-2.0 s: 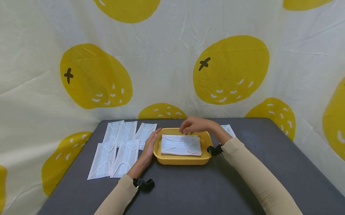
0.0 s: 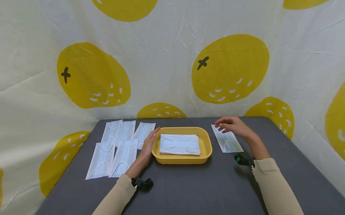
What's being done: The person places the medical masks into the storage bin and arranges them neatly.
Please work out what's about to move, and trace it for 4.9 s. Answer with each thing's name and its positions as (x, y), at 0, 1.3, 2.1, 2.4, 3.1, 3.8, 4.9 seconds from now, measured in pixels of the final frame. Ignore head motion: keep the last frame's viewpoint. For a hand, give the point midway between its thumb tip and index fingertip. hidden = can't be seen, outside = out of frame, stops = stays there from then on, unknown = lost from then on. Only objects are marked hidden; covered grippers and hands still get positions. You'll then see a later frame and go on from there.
right hand: (221, 125) (231, 125) (233, 125) (233, 126) (237, 125) (238, 128) (238, 136)

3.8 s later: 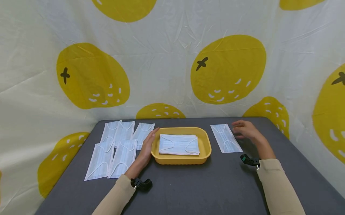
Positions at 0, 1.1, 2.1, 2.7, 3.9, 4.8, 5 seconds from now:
light blue medical mask: (226, 137) (225, 138) (229, 136) (228, 136) (229, 133) (230, 130) (230, 129)
right hand: (236, 127) (236, 135) (236, 132) (233, 131) (232, 129) (233, 126) (233, 125)

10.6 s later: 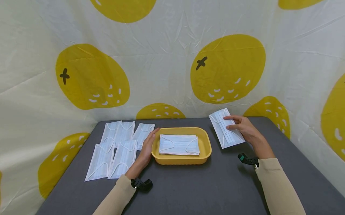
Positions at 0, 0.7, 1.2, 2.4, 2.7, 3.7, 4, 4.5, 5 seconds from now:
light blue medical mask: (226, 128) (226, 128) (226, 127) (224, 121) (222, 121) (215, 123) (212, 125) (204, 129) (195, 131)
right hand: (229, 123) (229, 123) (228, 122) (226, 116) (225, 116) (217, 118) (213, 120) (204, 125) (195, 127)

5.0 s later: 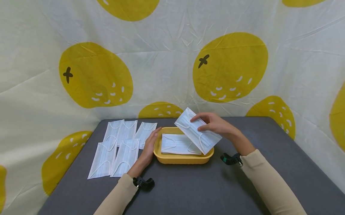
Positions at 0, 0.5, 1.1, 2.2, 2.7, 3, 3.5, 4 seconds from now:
light blue medical mask: (198, 131) (189, 136) (183, 142) stops
right hand: (198, 126) (188, 132) (183, 139) (182, 134) (179, 136) (179, 135) (178, 134) (183, 129)

